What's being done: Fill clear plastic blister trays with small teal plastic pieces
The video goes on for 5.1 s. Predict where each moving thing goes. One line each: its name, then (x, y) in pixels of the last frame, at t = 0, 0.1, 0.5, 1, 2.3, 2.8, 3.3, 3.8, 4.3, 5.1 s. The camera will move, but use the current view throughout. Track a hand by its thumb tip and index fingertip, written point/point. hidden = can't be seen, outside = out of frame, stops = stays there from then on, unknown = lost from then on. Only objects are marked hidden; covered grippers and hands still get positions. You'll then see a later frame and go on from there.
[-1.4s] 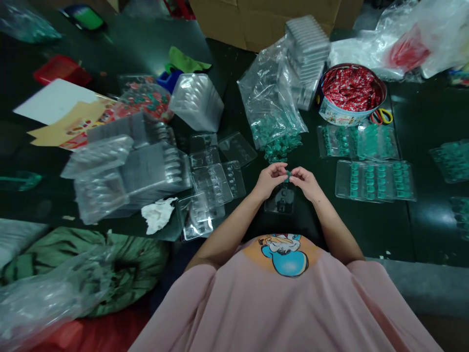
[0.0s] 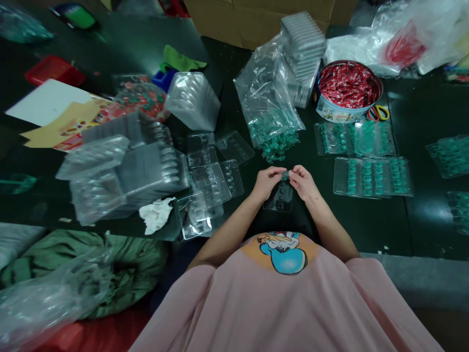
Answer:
small teal plastic piece: hidden hidden hidden hidden (278, 169) (277, 174) (278, 175) (282, 173) (282, 174) (280, 179)
left hand: (282, 176)/(286, 171) (285, 177)/(288, 169) (281, 173)/(281, 167) (284, 186)/(287, 182) (276, 169)/(275, 162) (275, 176)/(275, 169) (276, 176)/(277, 171) (283, 181)/(282, 169) (280, 177)/(282, 170) (286, 188)/(288, 184)
right hand: (289, 172)/(294, 173) (290, 171)/(295, 172) (292, 171)/(296, 172) (297, 176)/(297, 177) (279, 170)/(279, 170) (278, 178)/(277, 174) (279, 178)/(282, 180) (285, 172)/(289, 173) (287, 173)/(290, 174) (299, 173)/(301, 173)

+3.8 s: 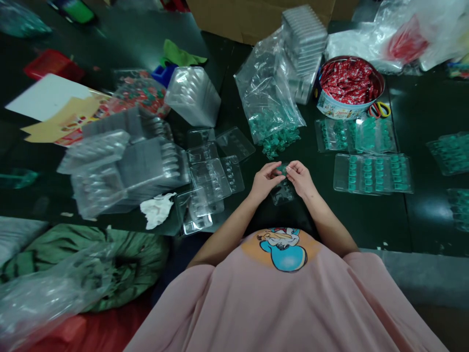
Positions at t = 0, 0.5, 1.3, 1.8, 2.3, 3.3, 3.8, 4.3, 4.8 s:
small teal plastic piece: hidden hidden hidden (277, 154) (274, 160) (278, 173) (283, 176) (281, 181) (280, 181)
left hand: (284, 176)/(283, 165) (280, 173)/(282, 166) (286, 185)/(288, 180) (283, 185)/(286, 181) (269, 161)/(270, 160) (279, 170)/(276, 172) (282, 178)/(280, 175) (285, 192)/(287, 189) (284, 192)/(286, 188)
right hand: (286, 167)/(289, 169) (287, 169)/(290, 170) (299, 169)/(301, 169) (279, 157)/(276, 155) (280, 161)/(278, 163) (280, 175)/(275, 175) (287, 174)/(287, 174) (296, 176)/(294, 177) (284, 165)/(281, 164)

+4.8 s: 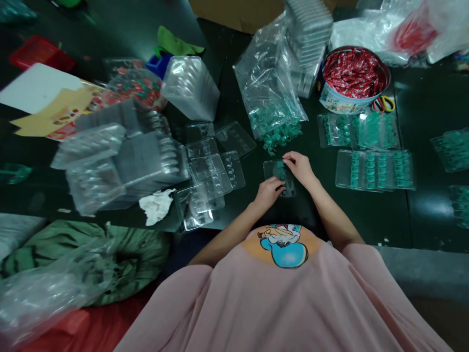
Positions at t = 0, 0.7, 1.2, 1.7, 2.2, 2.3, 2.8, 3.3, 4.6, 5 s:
small teal plastic piece: hidden (273, 162) (278, 166) (279, 166) (280, 169) (282, 170) (285, 174) (283, 180) stops
left hand: (285, 188)/(287, 184) (271, 164)/(271, 159) (279, 172)/(277, 163) (279, 173)/(274, 169) (277, 168)/(276, 166) (283, 173)/(279, 167) (286, 176)/(285, 169) (286, 180)/(284, 171) (285, 193)/(287, 189) (286, 193)/(287, 188)
right hand: (285, 161)/(282, 160) (276, 163)/(274, 160) (280, 166)/(280, 168) (282, 169)/(282, 172) (283, 168)/(289, 167) (285, 167)/(291, 167) (286, 172)/(293, 173) (286, 176)/(291, 176) (297, 192)/(296, 191) (298, 182)/(296, 180)

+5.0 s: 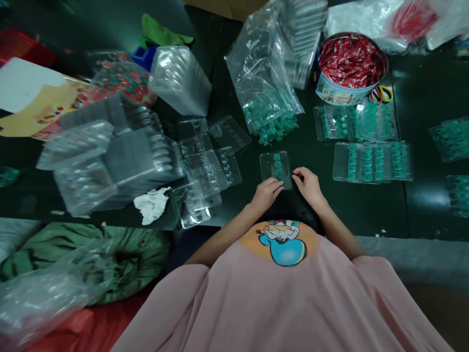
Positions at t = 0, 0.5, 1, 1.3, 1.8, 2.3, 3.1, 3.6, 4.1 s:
clear plastic blister tray: (276, 171) (283, 168) (396, 159) stops
clear plastic blister tray: (226, 167) (226, 167) (226, 167) (226, 167) (221, 170) (240, 180) (297, 168) (292, 163) (293, 164)
clear plastic blister tray: (230, 135) (230, 135) (230, 135) (230, 135) (230, 135) (230, 135) (244, 160) (265, 169) (263, 171)
small teal plastic piece: (280, 176) (290, 176) hidden hidden hidden hidden hidden hidden hidden
left hand: (284, 188)/(285, 183) (287, 192)/(290, 186) (278, 182)/(284, 180) (265, 175)/(270, 171) (220, 173)/(213, 161) (216, 171)/(213, 161) (259, 182)/(262, 176) (274, 192)/(277, 187) (267, 178)/(269, 174)
right hand: (295, 177)/(293, 175) (304, 170)/(298, 162) (388, 167)/(386, 158) (398, 169)/(399, 160) (270, 171)/(265, 170) (256, 188)/(259, 189) (309, 179)/(312, 182) (298, 159)/(298, 157) (273, 144)/(272, 145)

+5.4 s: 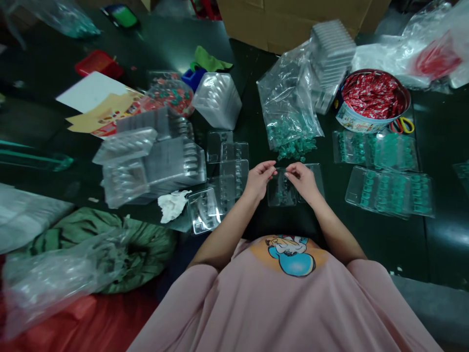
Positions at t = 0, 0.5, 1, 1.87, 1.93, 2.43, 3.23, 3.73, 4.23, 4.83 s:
small teal plastic piece: (281, 171) (278, 180) (275, 189) (278, 185) (278, 185) (294, 176) (297, 179) (297, 186) (300, 189) (312, 179)
left hand: (276, 167)/(275, 163) (267, 180)/(267, 178) (269, 183)/(270, 179) (278, 191)/(278, 192) (277, 191)/(277, 193) (242, 169)/(243, 170) (268, 159)/(268, 154) (295, 188)/(293, 183) (297, 188)/(296, 183) (311, 182)/(313, 176)
right hand: (286, 175)/(286, 172) (280, 199)/(277, 194) (279, 193)/(275, 189) (280, 189)/(280, 183) (280, 189)/(280, 183) (293, 177)/(294, 173) (298, 181)/(299, 175) (300, 188)/(298, 181) (304, 190)/(308, 187) (317, 182)/(321, 182)

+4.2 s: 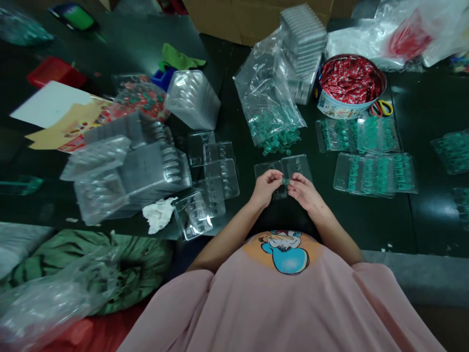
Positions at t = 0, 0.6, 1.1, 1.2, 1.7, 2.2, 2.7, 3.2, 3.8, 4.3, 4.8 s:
small teal plastic piece: (286, 182) (297, 171) (297, 160) (296, 160) hidden hidden hidden hidden hidden hidden hidden
small teal plastic piece: hidden hidden hidden hidden hidden (285, 150) (291, 156) (298, 160) (301, 168) stops
left hand: (283, 182)/(282, 177) (296, 174)/(298, 168) (299, 162)/(302, 158) (298, 162)/(300, 158) (299, 162)/(299, 162) (280, 162)/(283, 156) (291, 160)/(292, 154) (298, 163)/(299, 156) (301, 170)/(302, 167) (302, 169)/(305, 166) (303, 167)/(307, 165)
right hand: (289, 182)/(294, 179) (302, 173)/(307, 173) (311, 170)/(313, 170) (311, 169)/(313, 169) (302, 153)/(300, 152) (286, 153)/(285, 150) (291, 158)/(292, 157) (298, 160)/(301, 160) (312, 161)/(312, 162) (312, 162)/(311, 163) (308, 167)/(305, 166)

